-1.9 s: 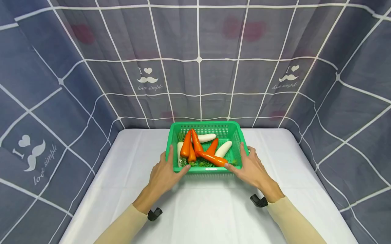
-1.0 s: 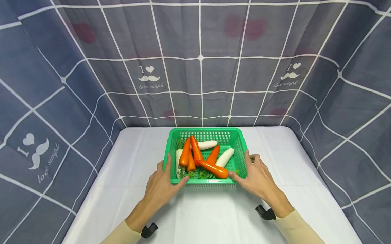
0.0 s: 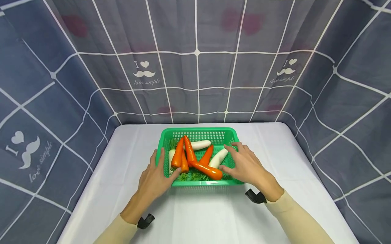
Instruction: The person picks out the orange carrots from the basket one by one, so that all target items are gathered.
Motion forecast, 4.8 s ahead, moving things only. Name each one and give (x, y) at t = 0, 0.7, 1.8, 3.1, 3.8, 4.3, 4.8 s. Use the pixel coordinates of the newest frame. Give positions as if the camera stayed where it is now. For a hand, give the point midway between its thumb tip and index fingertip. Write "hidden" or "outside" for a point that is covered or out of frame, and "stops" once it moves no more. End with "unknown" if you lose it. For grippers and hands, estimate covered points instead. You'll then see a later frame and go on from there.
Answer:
orange carrot: (208, 171) (208, 171) (205, 168) (245, 126) (253, 136) (252, 140) (258, 143)
right hand: (221, 158) (203, 169) (202, 169) (240, 128) (254, 140) stops

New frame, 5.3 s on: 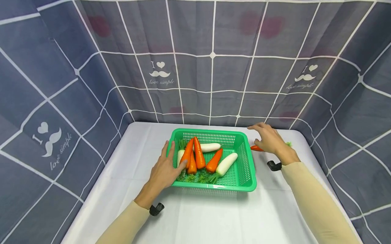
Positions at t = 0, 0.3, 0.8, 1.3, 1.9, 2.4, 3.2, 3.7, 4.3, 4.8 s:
orange carrot: (199, 154) (199, 154) (199, 154) (199, 154) (198, 155) (200, 152) (207, 140) (219, 134) (245, 130) (259, 135)
right hand: (252, 134) (236, 134) (212, 143) (200, 150) (195, 151) (197, 148) (204, 135) (215, 129) (240, 123) (255, 134)

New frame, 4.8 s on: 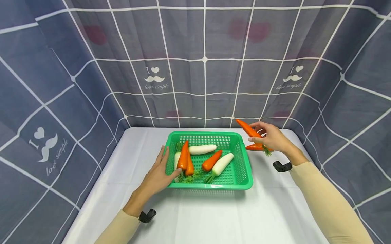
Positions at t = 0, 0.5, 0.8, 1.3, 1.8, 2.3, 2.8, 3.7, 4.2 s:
orange carrot: (250, 131) (262, 142) (262, 148) (262, 151) (263, 152) (265, 159) stops
right hand: (248, 134) (261, 146) (262, 151) (262, 153) (262, 154) (257, 149) (245, 143) (200, 148) (184, 153)

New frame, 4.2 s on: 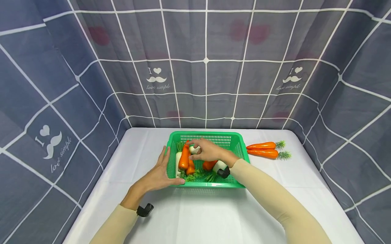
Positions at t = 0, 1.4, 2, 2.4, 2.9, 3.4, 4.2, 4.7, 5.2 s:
orange carrot: (185, 157) (187, 153) (191, 148) (197, 144) (205, 141) (212, 142) (229, 140) (242, 142) (254, 145)
right hand: (186, 153) (183, 150) (186, 144) (191, 142) (198, 139) (205, 136) (225, 137) (239, 141) (252, 146)

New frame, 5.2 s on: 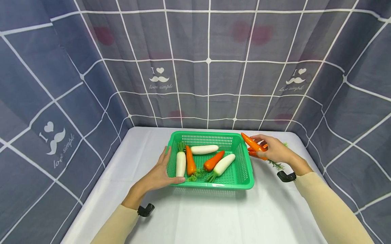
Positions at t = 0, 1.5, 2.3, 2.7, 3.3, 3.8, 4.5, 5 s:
orange carrot: (254, 146) (264, 159) (265, 161) (271, 163) stops
right hand: (254, 147) (266, 161) (266, 162) (262, 156) (242, 147) (218, 147) (194, 154) (187, 155)

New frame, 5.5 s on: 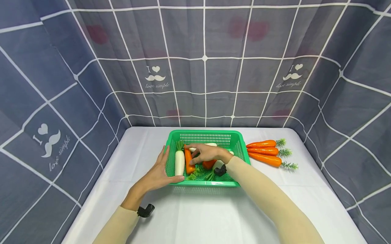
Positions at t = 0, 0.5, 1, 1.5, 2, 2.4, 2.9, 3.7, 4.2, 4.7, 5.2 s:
orange carrot: (189, 161) (188, 160) (189, 159) (189, 158) (189, 153) (190, 152) (192, 148) (202, 142) (211, 141) (224, 140) (240, 145)
right hand: (185, 156) (184, 157) (184, 156) (184, 154) (184, 148) (184, 144) (186, 140) (196, 137) (204, 135) (218, 136) (235, 142)

